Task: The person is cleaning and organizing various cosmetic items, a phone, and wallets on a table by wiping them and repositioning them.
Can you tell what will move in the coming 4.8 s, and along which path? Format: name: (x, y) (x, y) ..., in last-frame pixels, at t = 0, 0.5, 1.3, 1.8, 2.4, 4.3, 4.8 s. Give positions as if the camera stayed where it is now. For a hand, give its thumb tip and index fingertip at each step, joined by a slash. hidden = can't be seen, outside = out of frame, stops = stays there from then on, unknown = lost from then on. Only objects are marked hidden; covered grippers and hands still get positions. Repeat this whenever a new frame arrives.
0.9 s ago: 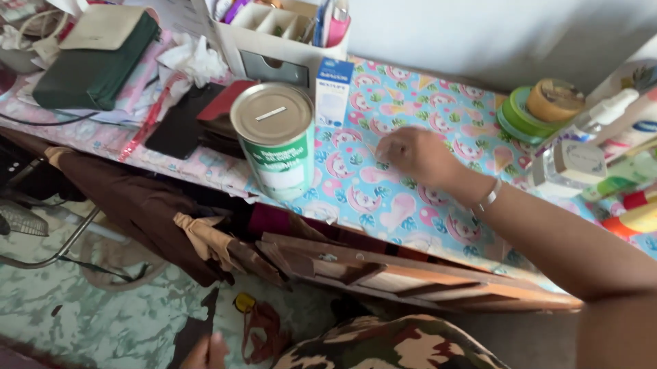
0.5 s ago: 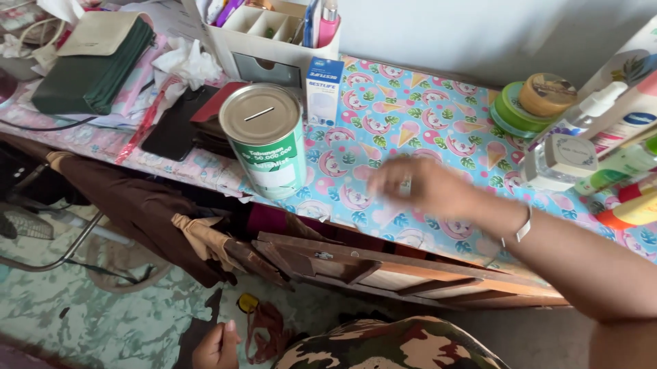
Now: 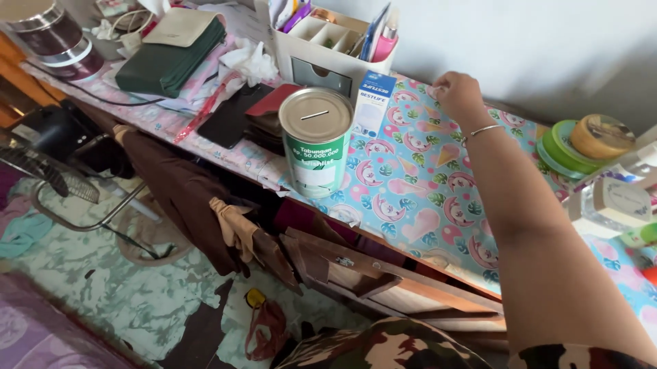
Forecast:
small thin scrap of debris: hidden hidden (399, 177) (228, 192) (73, 205) hidden hidden
right hand: (442, 88)/(435, 88) (394, 156)/(383, 157) (401, 178)/(396, 174) (298, 224)/(301, 246) (50, 218)/(52, 221) outside outside

